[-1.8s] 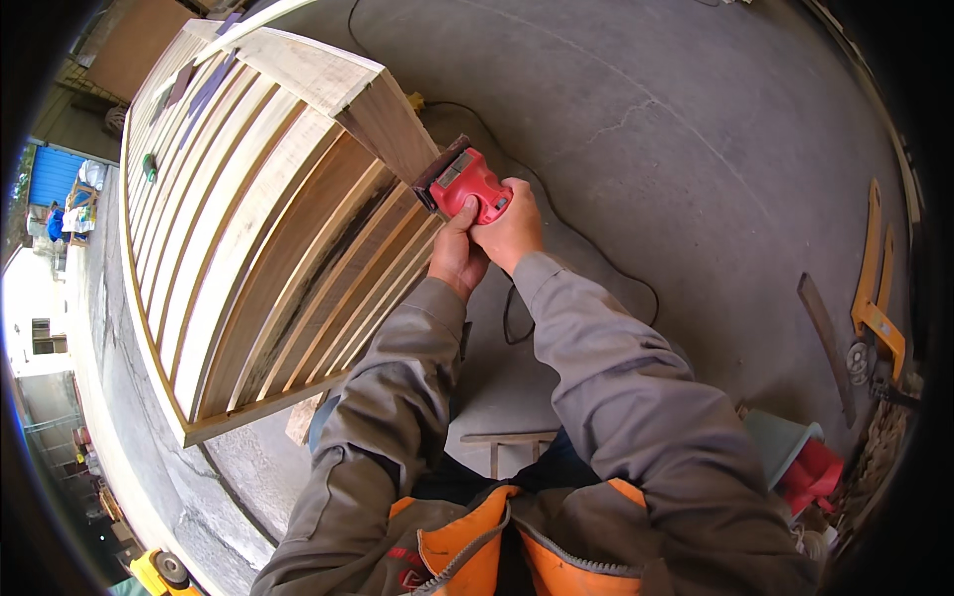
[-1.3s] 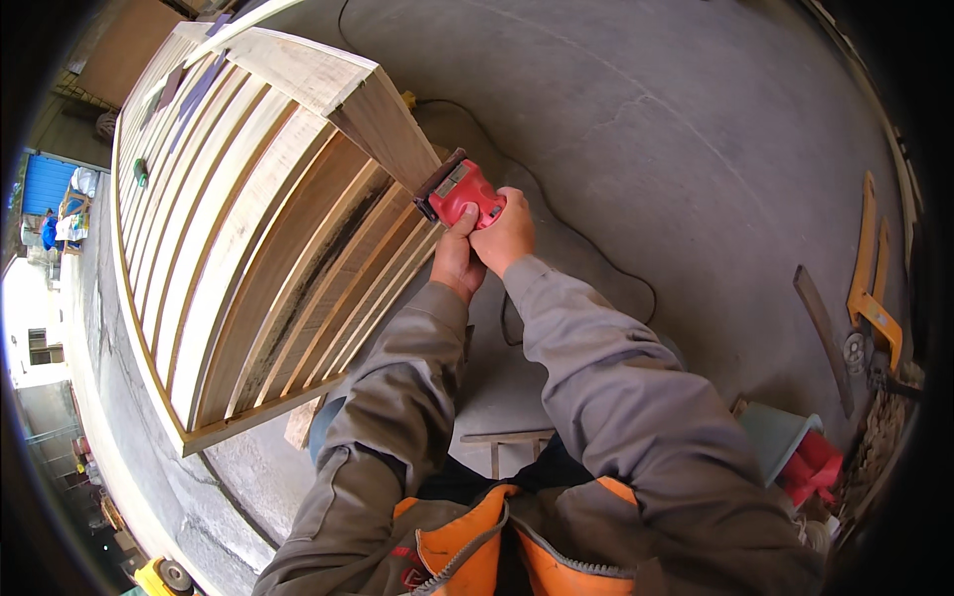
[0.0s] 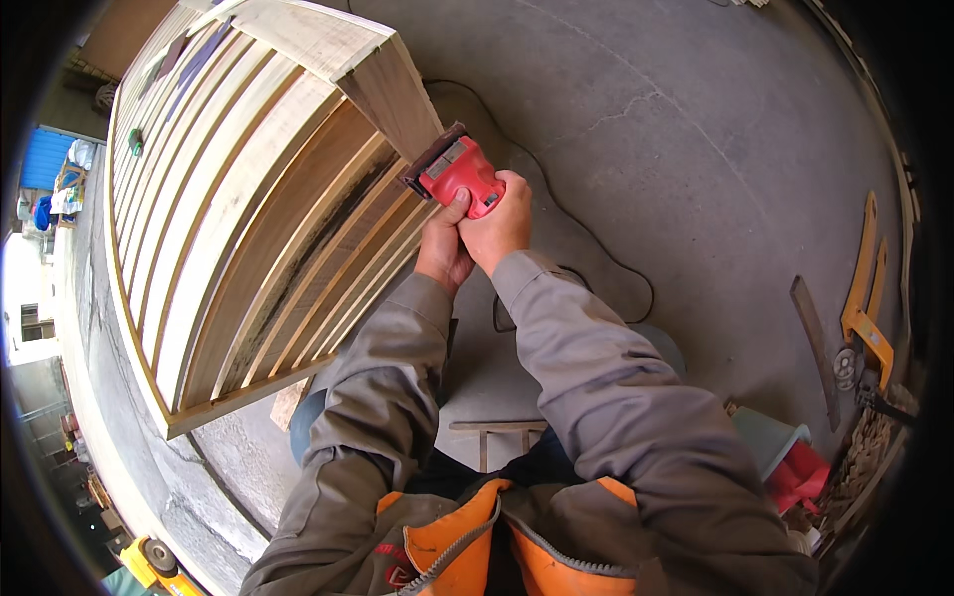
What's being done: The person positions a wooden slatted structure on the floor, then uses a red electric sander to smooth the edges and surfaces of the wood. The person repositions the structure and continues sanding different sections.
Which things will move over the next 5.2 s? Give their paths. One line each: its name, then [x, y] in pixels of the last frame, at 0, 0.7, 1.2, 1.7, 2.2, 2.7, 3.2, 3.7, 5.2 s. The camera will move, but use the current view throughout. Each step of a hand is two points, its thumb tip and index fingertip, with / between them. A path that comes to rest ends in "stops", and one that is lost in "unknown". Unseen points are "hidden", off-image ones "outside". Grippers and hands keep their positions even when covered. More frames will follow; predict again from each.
red electric sander: [456, 170] [464, 194] [446, 163] [439, 159] [456, 185] [463, 200] [462, 205] [449, 166] [470, 201]
left hand: [461, 188]/[482, 186] [469, 204]/[486, 203] [450, 181]/[471, 179] [441, 177]/[466, 174] [460, 199]/[479, 198] [466, 209]/[486, 211] [466, 212]/[485, 213] [454, 181]/[477, 177] [474, 211]/[492, 213]
right hand: [456, 202]/[498, 174] [466, 217]/[501, 196] [447, 196]/[493, 169] [441, 192]/[492, 163] [457, 212]/[497, 190] [465, 226]/[499, 202] [464, 225]/[498, 206] [452, 194]/[496, 171] [473, 223]/[506, 200]

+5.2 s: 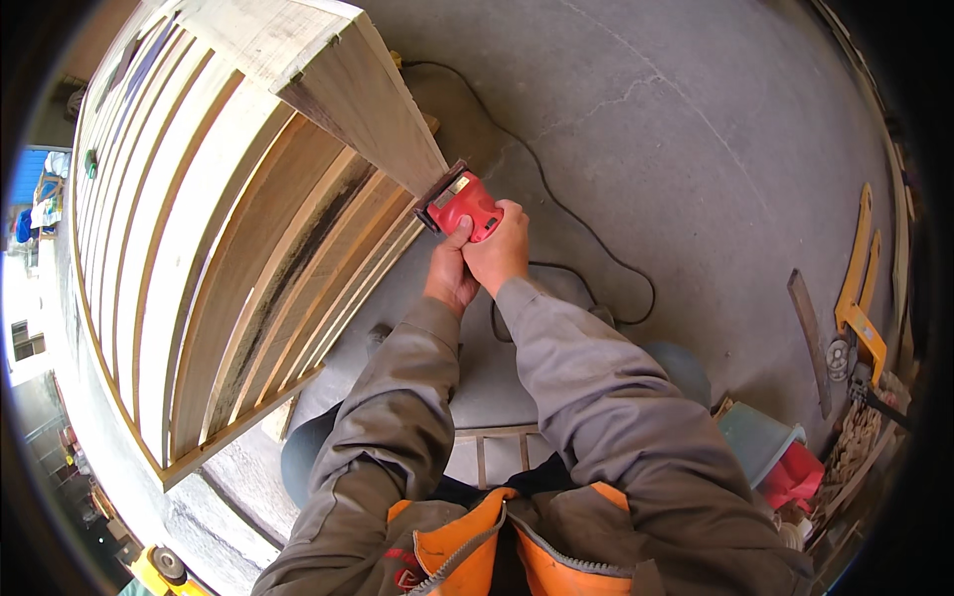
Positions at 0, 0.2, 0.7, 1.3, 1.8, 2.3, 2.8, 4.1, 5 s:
red electric sander: [461, 204] [461, 211] [451, 205] [423, 141] [445, 183] [460, 200] [465, 215] [455, 185] [463, 196]
left hand: [465, 216]/[485, 215] [465, 220]/[487, 221] [457, 218]/[478, 215] [429, 173]/[466, 160] [454, 205]/[467, 195] [464, 217]/[479, 214] [469, 228]/[484, 229] [460, 206]/[476, 199] [470, 213]/[480, 211]
right hand: [465, 229]/[501, 203] [465, 232]/[500, 209] [456, 230]/[493, 205] [432, 189]/[498, 140] [448, 217]/[495, 185] [461, 227]/[498, 201] [467, 235]/[499, 213] [457, 217]/[501, 187] [467, 223]/[501, 198]

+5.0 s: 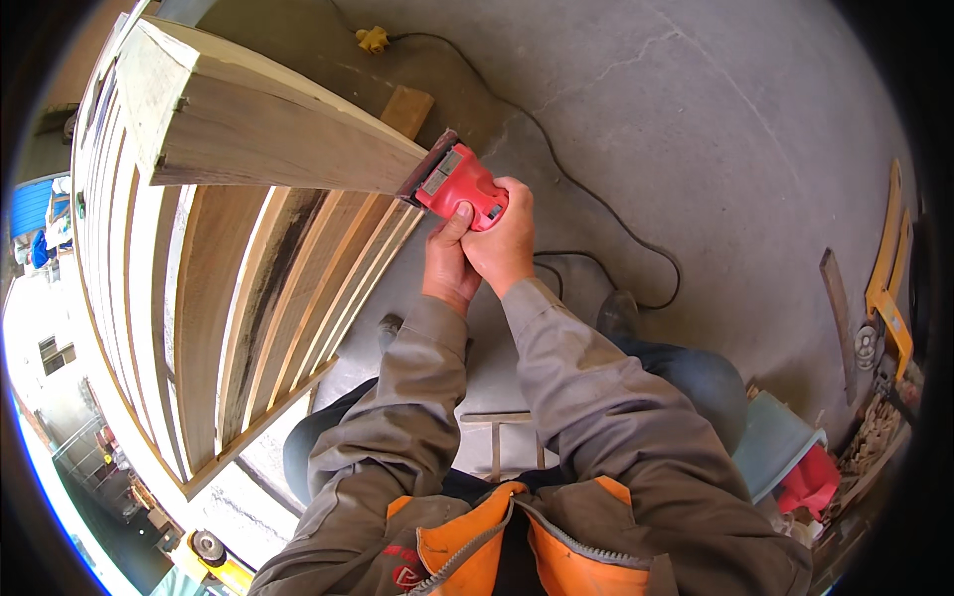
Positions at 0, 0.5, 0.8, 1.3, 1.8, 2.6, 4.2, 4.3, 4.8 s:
red electric sander: [455, 183] [464, 193] [493, 189] [448, 238] [402, 229] [435, 213] [451, 224] [451, 223] [442, 213]
left hand: [463, 203]/[477, 196] [470, 207]/[492, 207] [488, 207]/[504, 213] [471, 313]/[448, 271] [360, 305]/[363, 263] [453, 271]/[458, 237] [463, 223]/[459, 223] [463, 223]/[458, 223] [451, 213]/[445, 204]
right hand: [461, 213]/[497, 183] [473, 218]/[504, 190] [498, 210]/[532, 197] [476, 235]/[462, 236] [438, 220]/[418, 233] [467, 211]/[443, 213] [480, 216]/[461, 224] [480, 216]/[461, 224] [482, 204]/[456, 211]

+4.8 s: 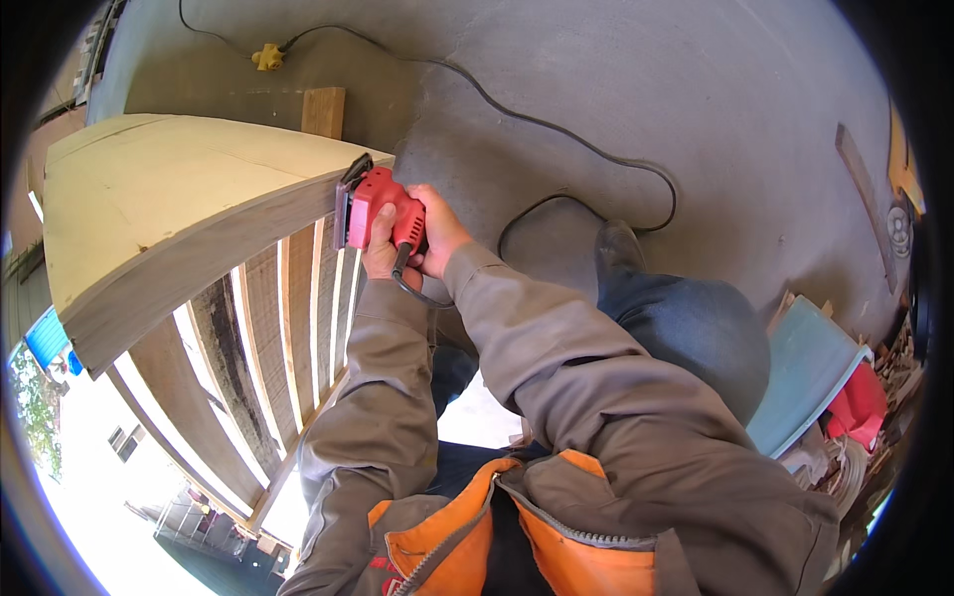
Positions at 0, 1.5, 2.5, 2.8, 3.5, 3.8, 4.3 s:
red electric sander: [379, 209] [384, 215] [408, 203] [400, 213] [346, 234] [316, 256] [327, 247]
left hand: [385, 207]/[384, 195] [387, 213]/[385, 202] [410, 199]/[414, 201] [405, 207]/[408, 208] [349, 239]/[362, 216] [321, 275]/[336, 231] [333, 266]/[346, 228]
right hand: [414, 185]/[392, 201] [416, 192]/[396, 206] [433, 186]/[418, 201] [428, 195]/[415, 210] [388, 209]/[369, 224] [359, 230]/[343, 247] [371, 223]/[357, 239]

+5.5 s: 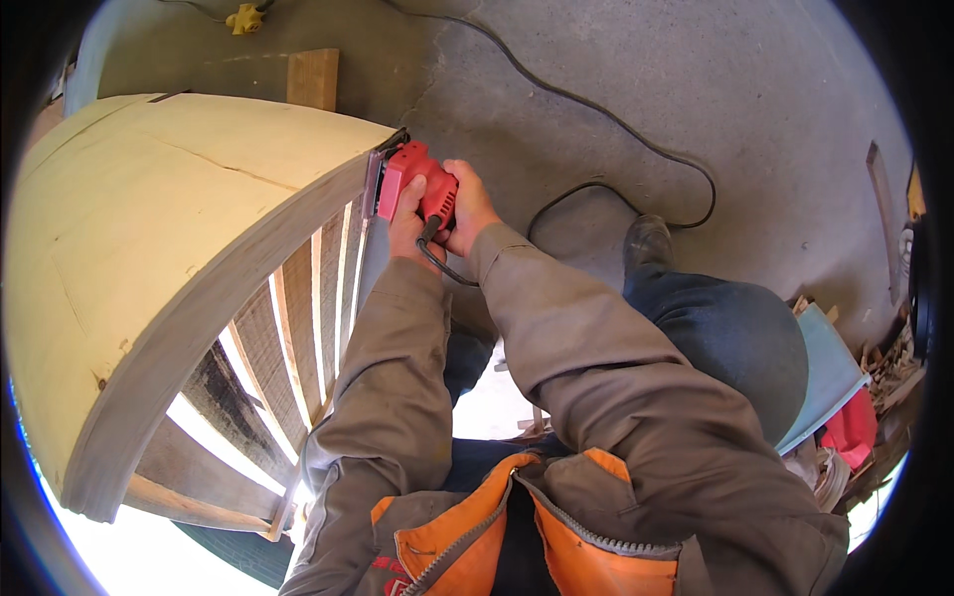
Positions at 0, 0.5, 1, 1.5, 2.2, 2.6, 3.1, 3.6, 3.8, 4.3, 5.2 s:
red electric sander: [413, 183] [418, 183] [398, 201] [354, 239] [351, 245] [375, 216] [399, 205] [417, 183] [424, 178] [427, 172] [433, 166]
left hand: [415, 179]/[420, 173] [422, 176]/[426, 177] [401, 198]/[402, 185] [361, 250]/[373, 212] [359, 262]/[371, 221] [379, 219]/[387, 200] [405, 201]/[404, 196] [431, 177]/[425, 176] [440, 174]/[430, 173] [447, 164]/[440, 167] [453, 160]/[444, 163]
right hand: [448, 160]/[430, 177] [448, 162]/[431, 176] [437, 177]/[415, 192] [408, 209]/[382, 226] [406, 216]/[381, 230] [422, 191]/[396, 207] [433, 181]/[411, 198] [455, 160]/[431, 173] [455, 164]/[432, 171] [456, 152]/[433, 165] [462, 149]/[437, 160]

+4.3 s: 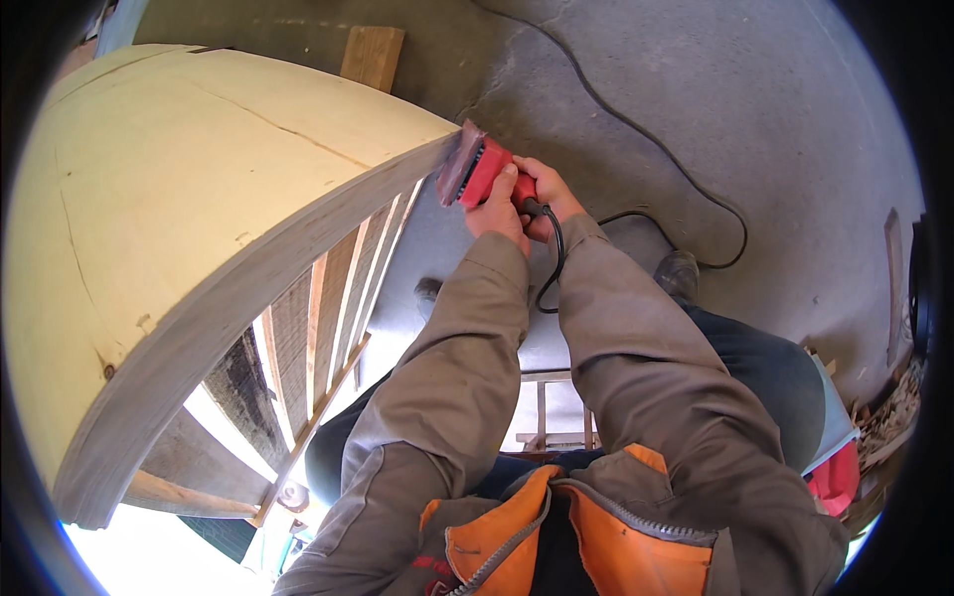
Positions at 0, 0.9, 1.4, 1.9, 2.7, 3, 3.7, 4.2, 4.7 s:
red electric sander: [483, 170] [489, 164] [477, 191] [475, 214] [624, 222] [669, 206] [678, 188] [667, 183] [659, 187]
left hand: [508, 165]/[496, 167] [515, 162]/[502, 163] [497, 183]/[488, 187] [498, 214]/[484, 210] [469, 252]/[466, 226] [464, 192]/[466, 176] [448, 151]/[448, 138] [446, 138]/[452, 121] [483, 181]/[495, 176]
right hand: [515, 154]/[490, 163] [521, 153]/[494, 159] [503, 171]/[482, 188] [514, 199]/[487, 207] [683, 240]/[644, 223] [715, 234]/[688, 215] [722, 218]/[691, 197] [712, 212]/[681, 192] [711, 220]/[681, 195]

